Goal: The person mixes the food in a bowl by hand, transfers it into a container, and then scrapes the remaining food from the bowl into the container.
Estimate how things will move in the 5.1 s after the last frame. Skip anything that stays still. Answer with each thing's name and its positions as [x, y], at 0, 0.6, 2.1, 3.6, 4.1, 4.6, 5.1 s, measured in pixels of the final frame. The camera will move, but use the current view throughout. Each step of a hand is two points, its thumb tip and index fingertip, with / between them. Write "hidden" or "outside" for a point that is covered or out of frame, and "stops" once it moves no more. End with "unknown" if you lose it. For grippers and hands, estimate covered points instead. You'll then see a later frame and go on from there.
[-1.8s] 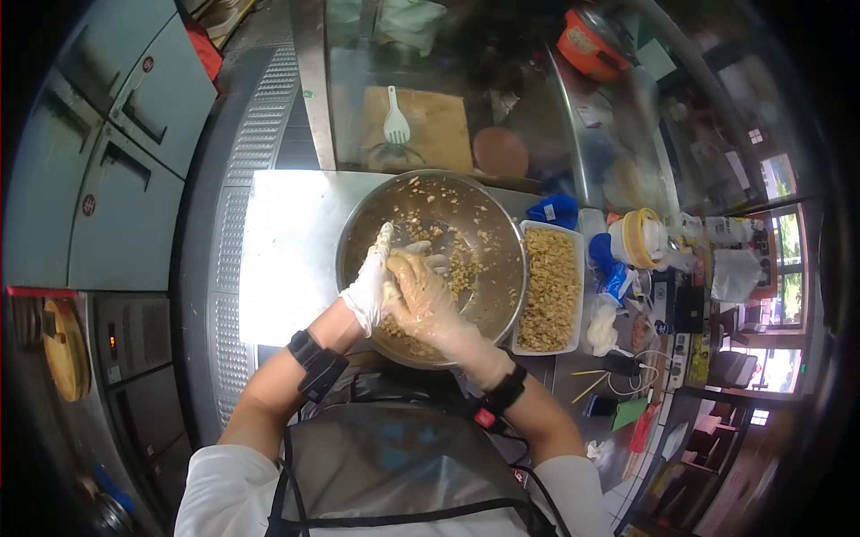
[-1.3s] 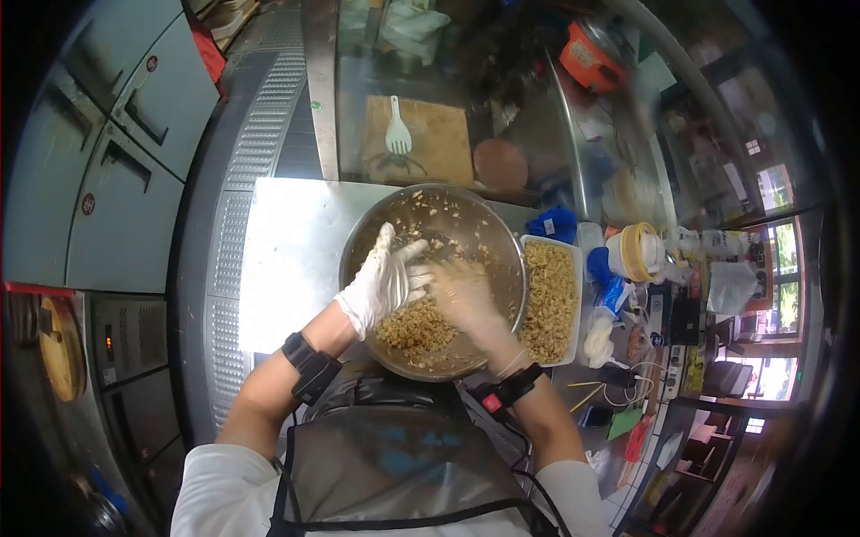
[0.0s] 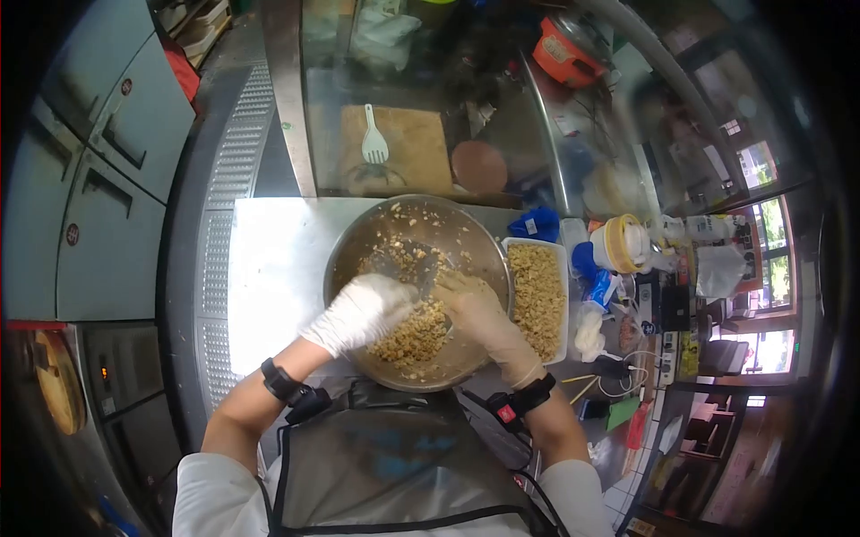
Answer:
left hand: [406, 313]/[411, 295] [405, 290]/[400, 284] [450, 339]/[457, 328] [453, 329]/[465, 317] [461, 339]/[471, 329] [439, 312]/[439, 304] [432, 305]/[433, 302]
right hand: [451, 306]/[439, 297] [437, 336]/[422, 311] [492, 284]/[442, 261] [431, 350]/[418, 323] [432, 343]/[422, 306] [430, 336]/[438, 286] [445, 346]/[446, 316]

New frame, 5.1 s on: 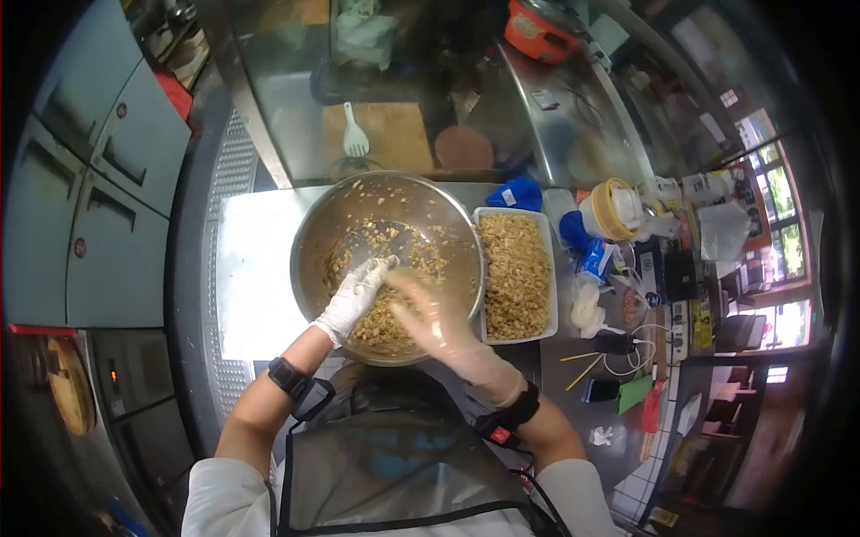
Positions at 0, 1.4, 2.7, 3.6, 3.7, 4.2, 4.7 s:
large steel mixing bowl: [387, 267] [386, 274] [331, 257] [275, 261] [264, 266] [260, 271] [263, 277]
small heap of diced yellow food: [380, 317] [382, 325] [259, 255] [224, 260] [216, 272] [267, 305] [222, 281]
left hand: [387, 271]/[394, 270] [283, 354]/[288, 346] [73, 292]/[80, 286] [203, 217]/[214, 214] stops
right hand: [397, 308]/[395, 276] [459, 313]/[449, 296] [276, 203]/[281, 198] [229, 233]/[237, 237] [225, 233]/[231, 231] [316, 266]/[323, 268] [280, 239]/[291, 224]

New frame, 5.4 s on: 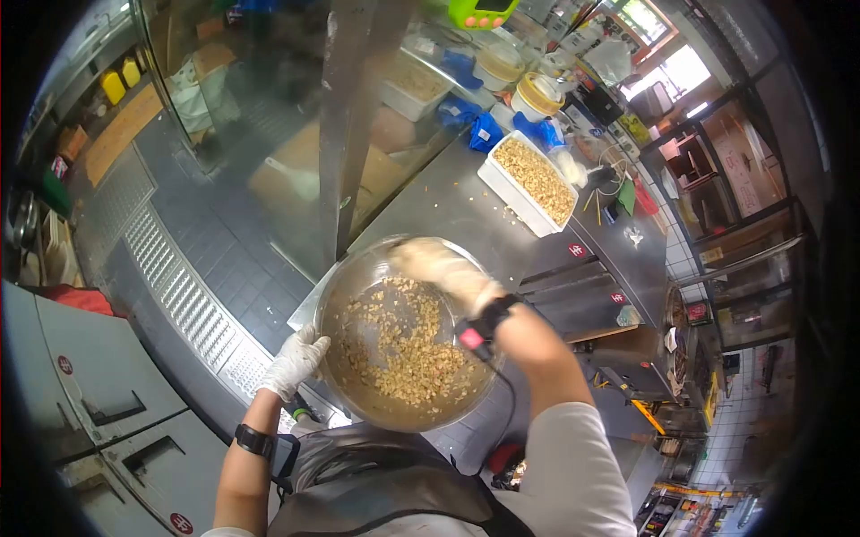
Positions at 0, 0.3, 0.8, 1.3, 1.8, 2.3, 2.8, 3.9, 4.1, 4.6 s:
large steel mixing bowl: [407, 333] [413, 335] [413, 326] [417, 325] [413, 322] [416, 318] [416, 318] [419, 317] [419, 317] [429, 318]
small heap of diced yellow food: [417, 360] [412, 368] [410, 344] [405, 364] [409, 363] [422, 361] [424, 372] [425, 367] [423, 365] [430, 362]
left hand: [329, 343]/[333, 331] [327, 340]/[328, 328] [329, 332]/[327, 321] [329, 329]/[329, 317] [328, 324]/[325, 309] [332, 317]/[324, 306] [332, 316]/[326, 304] [333, 313]/[325, 301] [332, 312]/[329, 299] [343, 316]/[342, 312]
right hand: [399, 269]/[400, 268] [448, 325]/[447, 323] [351, 364]/[349, 356] [355, 318]/[355, 313] [351, 322]/[357, 316] [379, 324]/[375, 315] [411, 364]/[407, 359] [443, 334]/[447, 326] [446, 303]/[446, 294] [446, 355]/[454, 351]

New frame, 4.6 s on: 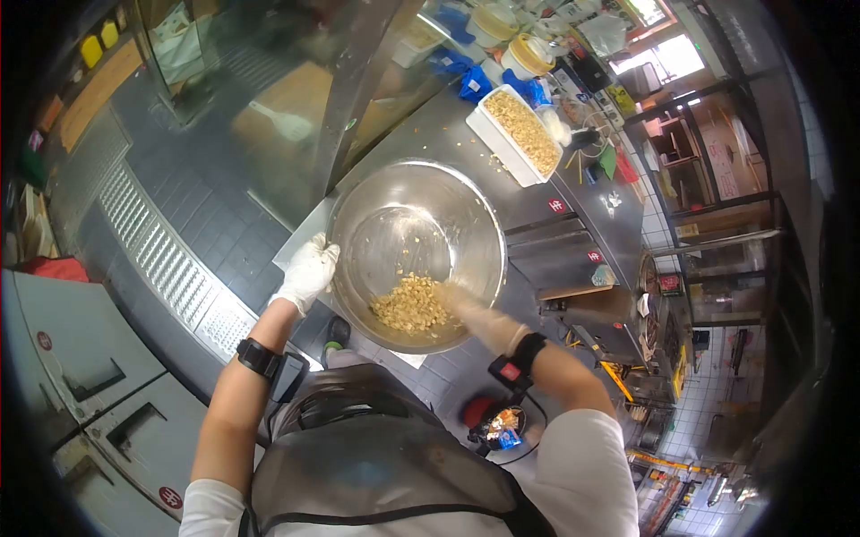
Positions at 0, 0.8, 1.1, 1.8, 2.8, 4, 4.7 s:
large steel mixing bowl: [417, 256] [413, 261] [387, 254] [379, 255] [389, 254] stops
small heap of diced yellow food: [413, 306] [413, 311] [381, 309] [373, 314] [382, 306] stops
left hand: [335, 248]/[333, 246] [337, 251]/[333, 247] [314, 231]/[309, 229] [307, 209]/[297, 207] [507, 176]/[504, 179] [488, 161]/[488, 152] [478, 142]/[477, 131]
right hand: [433, 295]/[439, 293] [464, 244]/[456, 236] [431, 282]/[416, 264] [425, 246]/[422, 237] [517, 197]/[528, 208] [534, 215]/[548, 222] [519, 196]/[525, 209]

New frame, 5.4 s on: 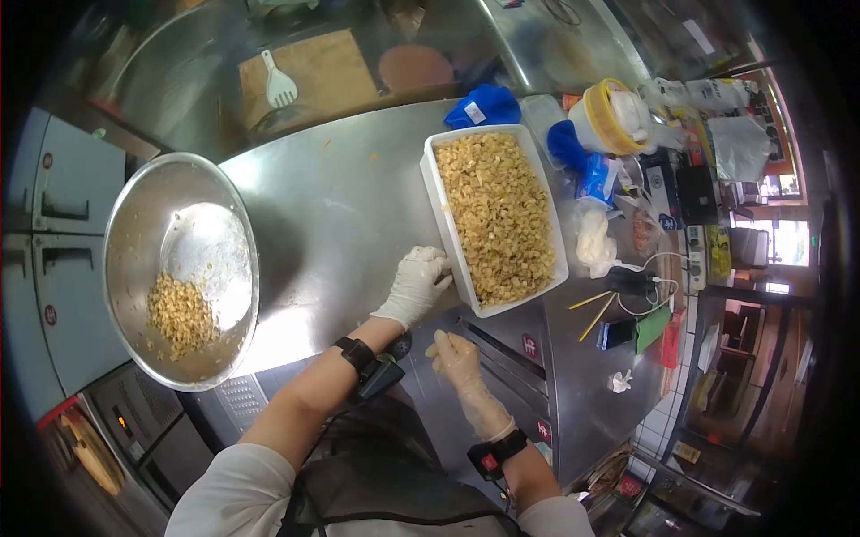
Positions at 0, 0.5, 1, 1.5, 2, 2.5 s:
handful of food crumbs: [441, 273] [415, 300] [408, 314] [406, 347] [347, 360] [254, 406]
left hand: [446, 274]/[448, 268] [410, 330]/[415, 323] [419, 321]/[432, 315] [407, 320]/[423, 316] [347, 340]/[361, 334] [256, 389]/[271, 390]
right hand: [435, 335]/[430, 355] [433, 319]/[435, 293] [407, 312]/[406, 305] [416, 330]/[415, 315] [351, 352]/[341, 341] [225, 317]/[237, 305]

